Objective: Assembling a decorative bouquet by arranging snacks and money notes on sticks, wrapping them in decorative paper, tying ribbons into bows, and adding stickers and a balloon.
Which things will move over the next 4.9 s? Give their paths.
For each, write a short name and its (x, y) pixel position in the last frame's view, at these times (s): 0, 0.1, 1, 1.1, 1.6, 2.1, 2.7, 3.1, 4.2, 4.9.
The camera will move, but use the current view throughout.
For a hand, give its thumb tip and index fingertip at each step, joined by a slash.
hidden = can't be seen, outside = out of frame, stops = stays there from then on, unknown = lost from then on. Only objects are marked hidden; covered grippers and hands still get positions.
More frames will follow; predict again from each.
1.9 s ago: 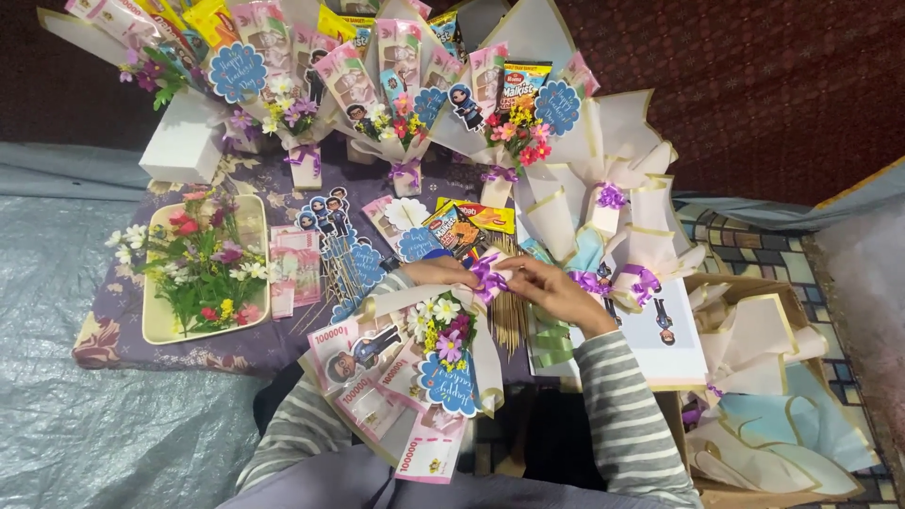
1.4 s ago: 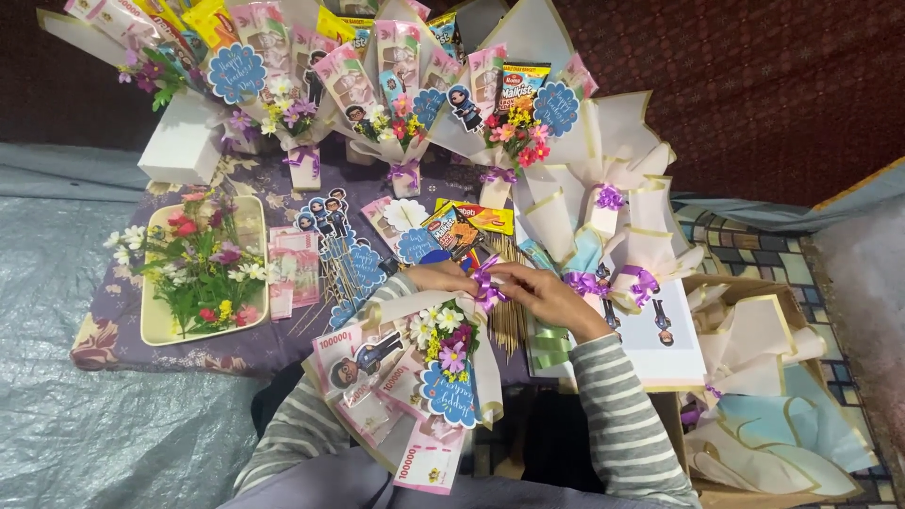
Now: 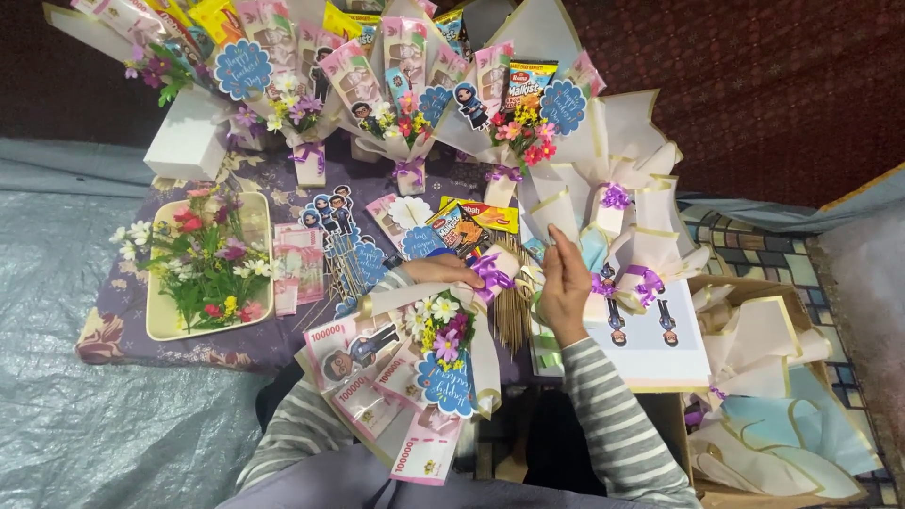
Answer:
money bouquet with purple bow, flowers and male cartoon figure: (419, 359) (418, 359) (416, 359) (416, 359) (415, 354) (412, 356) (414, 357) (399, 357) (398, 351) (402, 348)
left hand: (481, 283)/(461, 289) (482, 285)/(462, 290) (479, 284)/(459, 291) (480, 288)/(461, 295) (484, 278)/(466, 289) (483, 279)/(466, 286) (460, 280)/(438, 287) (457, 275)/(440, 285) (469, 283)/(450, 293) (468, 267)/(449, 281)
right hand: (555, 252)/(551, 225) (543, 256)/(538, 233) (512, 276)/(495, 268) (506, 279)/(493, 263) (502, 266)/(486, 255) (524, 251)/(508, 234) (495, 263)/(483, 254) (499, 264)/(487, 255) (517, 242)/(501, 226) (496, 263)/(485, 256)

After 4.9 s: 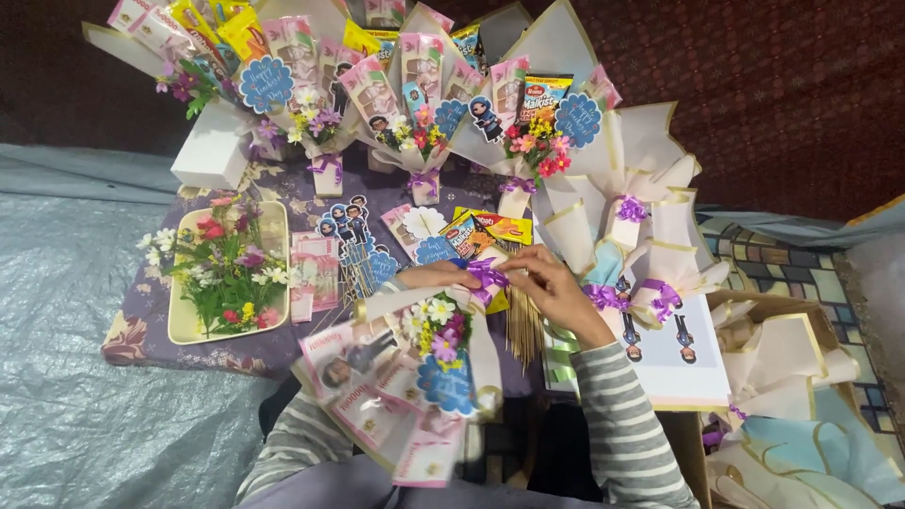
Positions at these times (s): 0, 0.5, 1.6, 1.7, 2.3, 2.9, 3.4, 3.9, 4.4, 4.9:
money bouquet with purple bow, flowers and male cartoon figure: (414, 358) (405, 361) (407, 364) (406, 361) (405, 366) (380, 378) (421, 363) (436, 361) (426, 309) (435, 236)
left hand: (482, 280)/(463, 294) (485, 291)/(473, 297) (478, 295)/(461, 301) (474, 296)/(459, 301) (475, 303)/(462, 307) (456, 312)/(474, 293) (455, 292)/(449, 239) (460, 283)/(447, 242) (439, 253)/(456, 241) (439, 265)/(467, 254)
right hand: (510, 277)/(498, 269) (504, 287)/(489, 272) (539, 254)/(521, 232) (547, 250)/(531, 230) (511, 265)/(515, 256) (490, 283)/(488, 271) (463, 290)/(488, 253) (460, 290)/(492, 247) (493, 259)/(512, 244) (505, 236)/(499, 266)

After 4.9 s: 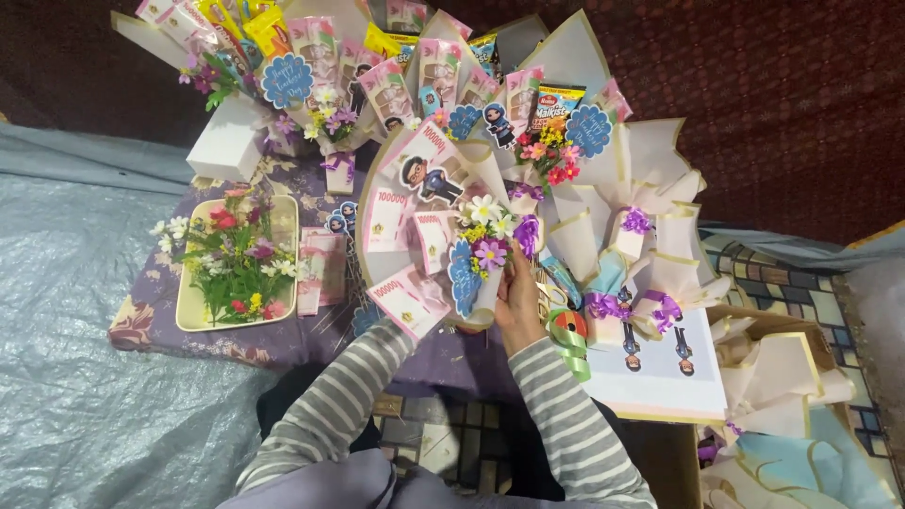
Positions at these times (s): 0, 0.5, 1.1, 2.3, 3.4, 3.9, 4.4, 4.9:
money bouquet with purple bow, flowers and male cartoon figure: (445, 233) (413, 179) (452, 166) (480, 173) (478, 175) (476, 177) (475, 171) (478, 186)
left hand: (448, 263)/(476, 252) (485, 250)/(484, 255) (452, 252)/(452, 234) (460, 252)/(451, 238) (461, 252)/(453, 241) (457, 251)/(454, 242) (459, 248)/(455, 234) (467, 262)/(465, 248)
right hand: (515, 236)/(509, 266) (513, 255)/(485, 272) (474, 272)/(476, 261) (498, 273)/(499, 268) (480, 280)/(485, 262) (501, 276)/(498, 266) (488, 292)/(489, 265) (476, 272)/(492, 247)

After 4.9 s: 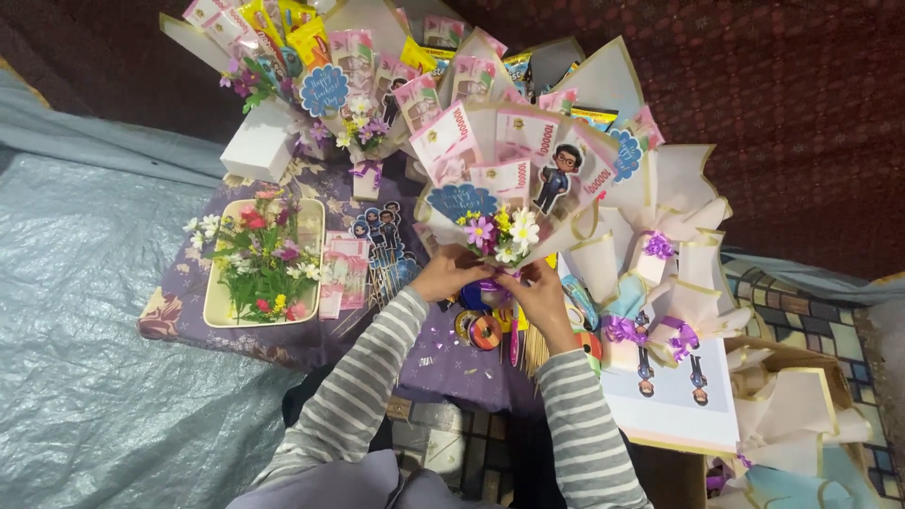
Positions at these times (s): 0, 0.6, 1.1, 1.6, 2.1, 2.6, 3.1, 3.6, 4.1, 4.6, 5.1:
money bouquet with purple bow, flowers and male cartoon figure: (506, 198) (505, 204) (499, 210) (503, 209) (486, 189) (357, 126) (277, 110) (257, 101) (271, 118) (262, 101) (255, 99)
left hand: (491, 272)/(490, 257) (456, 239)/(462, 236) (451, 238)/(416, 198) (418, 227)/(424, 207) (452, 262)/(442, 238) (342, 227)/(322, 192) (315, 192)/(285, 178) (296, 179)/(268, 168) (306, 182)/(271, 172) (303, 183)/(270, 167) (291, 178)/(257, 166)
right hand: (498, 282)/(515, 258) (487, 289)/(500, 266) (492, 286)/(508, 260) (485, 285)/(501, 261) (466, 267)/(478, 242) (361, 209)/(374, 182) (308, 188)/(317, 169) (321, 184)/(336, 153) (324, 165)/(344, 140) (328, 176)/(348, 150) (331, 186)/(348, 157)

